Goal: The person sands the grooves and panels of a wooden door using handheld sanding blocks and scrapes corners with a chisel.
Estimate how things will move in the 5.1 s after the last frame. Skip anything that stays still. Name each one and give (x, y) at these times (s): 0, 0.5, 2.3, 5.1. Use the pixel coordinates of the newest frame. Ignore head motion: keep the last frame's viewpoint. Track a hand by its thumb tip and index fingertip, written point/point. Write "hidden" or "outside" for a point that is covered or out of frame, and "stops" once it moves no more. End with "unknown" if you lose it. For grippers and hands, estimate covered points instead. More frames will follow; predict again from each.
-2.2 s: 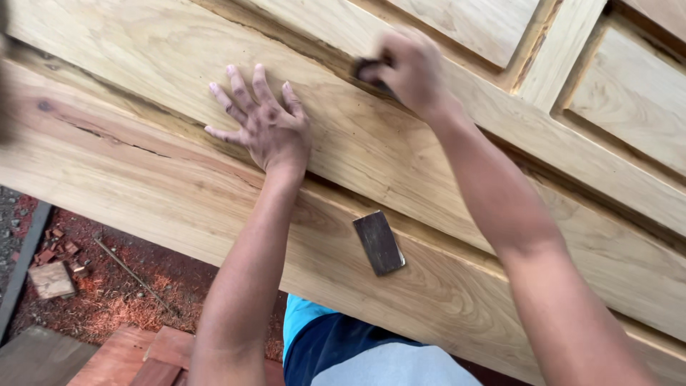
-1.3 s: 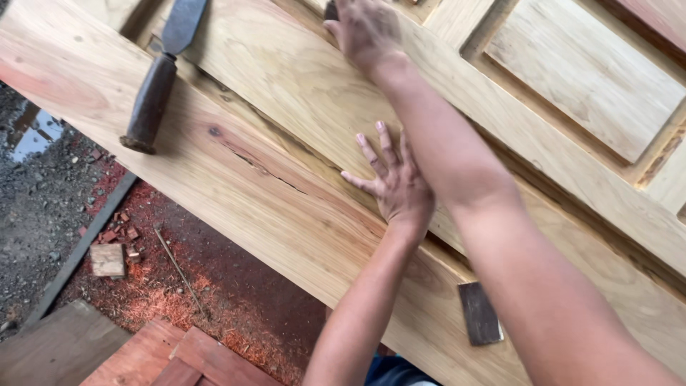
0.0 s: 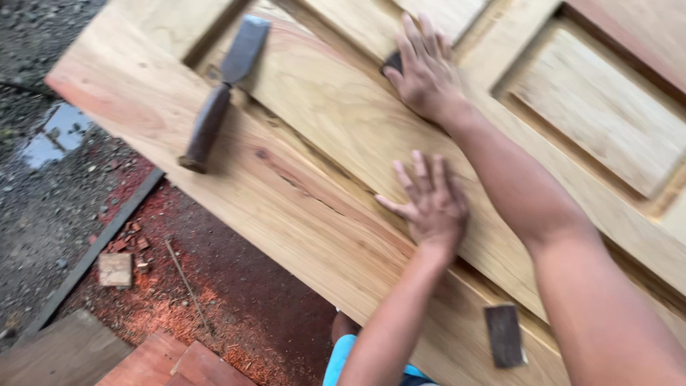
creased folded dark sandpaper: (392, 64) (644, 270) (525, 186) hidden
left hand: (454, 181)/(440, 157) (445, 176)/(431, 156) (330, 94)/(322, 84) (362, 108)/(350, 74)
right hand: (390, 75)/(399, 35) (623, 269)/(650, 248) (511, 182)/(527, 185) unknown

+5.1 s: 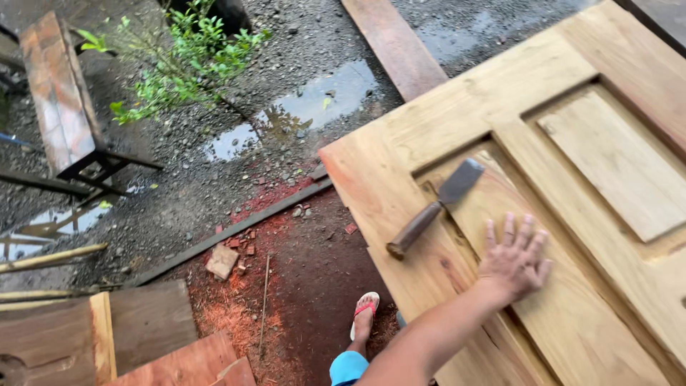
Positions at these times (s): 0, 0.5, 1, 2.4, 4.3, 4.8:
left hand: (551, 263)/(544, 230) (538, 259)/(537, 225) (546, 257)/(542, 224) (554, 260)/(540, 228) outside (451, 255)/(407, 211)

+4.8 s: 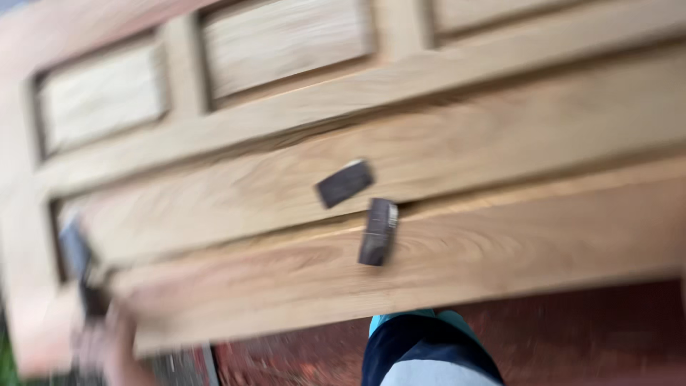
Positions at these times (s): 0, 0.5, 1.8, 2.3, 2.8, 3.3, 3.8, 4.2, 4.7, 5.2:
wide chisel with wooden handle: (88, 284) (113, 232) (425, 88) (423, 87) (445, 108) (645, 46) (626, 16) (616, 20) stops
left hand: (130, 280)/(77, 307) (149, 241)/(122, 235) (396, 115)/(399, 87) (396, 110)/(398, 85) (421, 147)/(419, 119) (584, 122)/(547, 91) (568, 87)/(542, 62) (567, 87)/(538, 61) stops

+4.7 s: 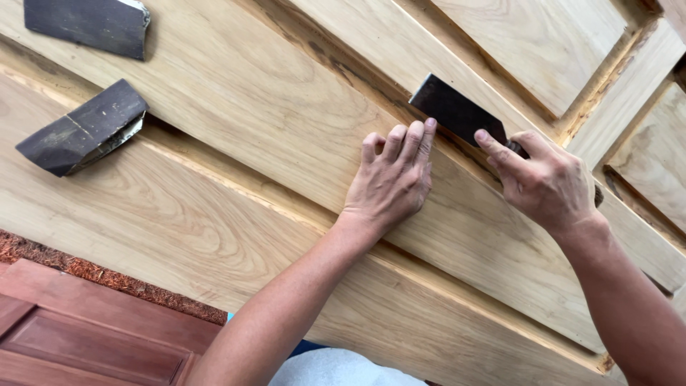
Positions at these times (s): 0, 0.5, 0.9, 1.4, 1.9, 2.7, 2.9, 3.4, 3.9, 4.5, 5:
wide chisel with wooden handle: (508, 145) (506, 141) (503, 133) (504, 105) (506, 137) (498, 132) (491, 115) (505, 139) (502, 137) (506, 144) (515, 133)
right hand: (493, 153)/(478, 135) (491, 147)/(475, 129) (487, 142)/(472, 124) (480, 127)/(472, 99) (490, 147)/(474, 128) (483, 141)/(468, 123) (477, 128)/(464, 105) (492, 151)/(476, 133) (486, 144)/(471, 125) (490, 152)/(474, 132) (497, 142)/(484, 123)

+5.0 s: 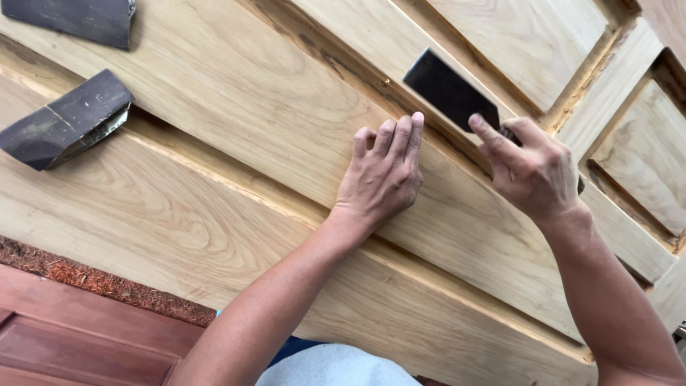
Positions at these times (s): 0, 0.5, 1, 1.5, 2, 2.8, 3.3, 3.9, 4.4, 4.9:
creased folded dark sandpaper: (66, 121) (66, 121) (66, 121) (66, 121) (61, 130) (428, 133) (415, 99) (374, 82) (324, 37) (317, 16)
wide chisel with wooden handle: (502, 129) (528, 116) (636, 190) (578, 273) (326, 189) (135, 133) (143, 129) stops
left hand: (411, 162)/(417, 111) (411, 159)/(417, 113) (416, 127)/(369, 75) (504, 220)/(517, 171) (82, 144)/(20, 115) (220, 204)/(214, 183) (81, 148)/(34, 124) (74, 128)/(17, 104) (74, 127)/(10, 103) (88, 133)/(33, 110)
right hand: (485, 138)/(471, 118) (502, 127)/(502, 99) (621, 193)/(654, 168) (564, 281)/(608, 267) (317, 196)/(330, 175) (404, 137)/(419, 129) (391, 94)/(413, 88) (367, 75)/(388, 78) (328, 39)/(351, 45) (324, 29)/(348, 28)

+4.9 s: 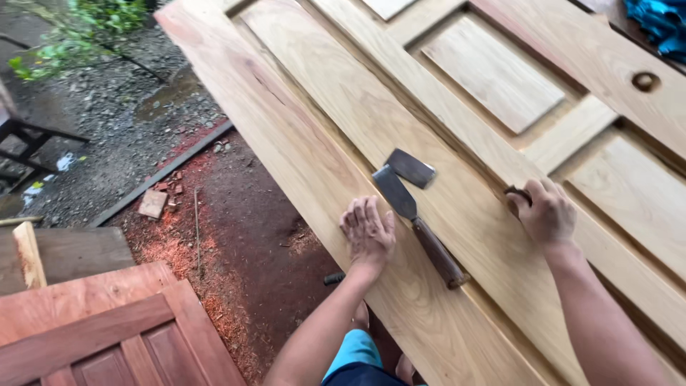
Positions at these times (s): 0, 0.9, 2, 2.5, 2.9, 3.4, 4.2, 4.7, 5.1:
creased folded dark sandpaper: (518, 195) (528, 211) (580, 252) (544, 210) (551, 226) (525, 214) (620, 296) (614, 290) (526, 207)
left hand: (391, 217)/(375, 200) (386, 218)/(372, 201) (390, 211)/(376, 195) (391, 211)/(377, 196) (395, 216)/(378, 198) (396, 212)/(382, 196) (399, 212)/(386, 196) stops
right hand: (518, 202)/(535, 205) (521, 216)/(547, 223) (559, 250)/(593, 249) (532, 215)/(556, 215) (541, 224)/(563, 228) (533, 214)/(545, 219) (599, 283)/(620, 295) (594, 278)/(614, 285) (520, 210)/(536, 209)

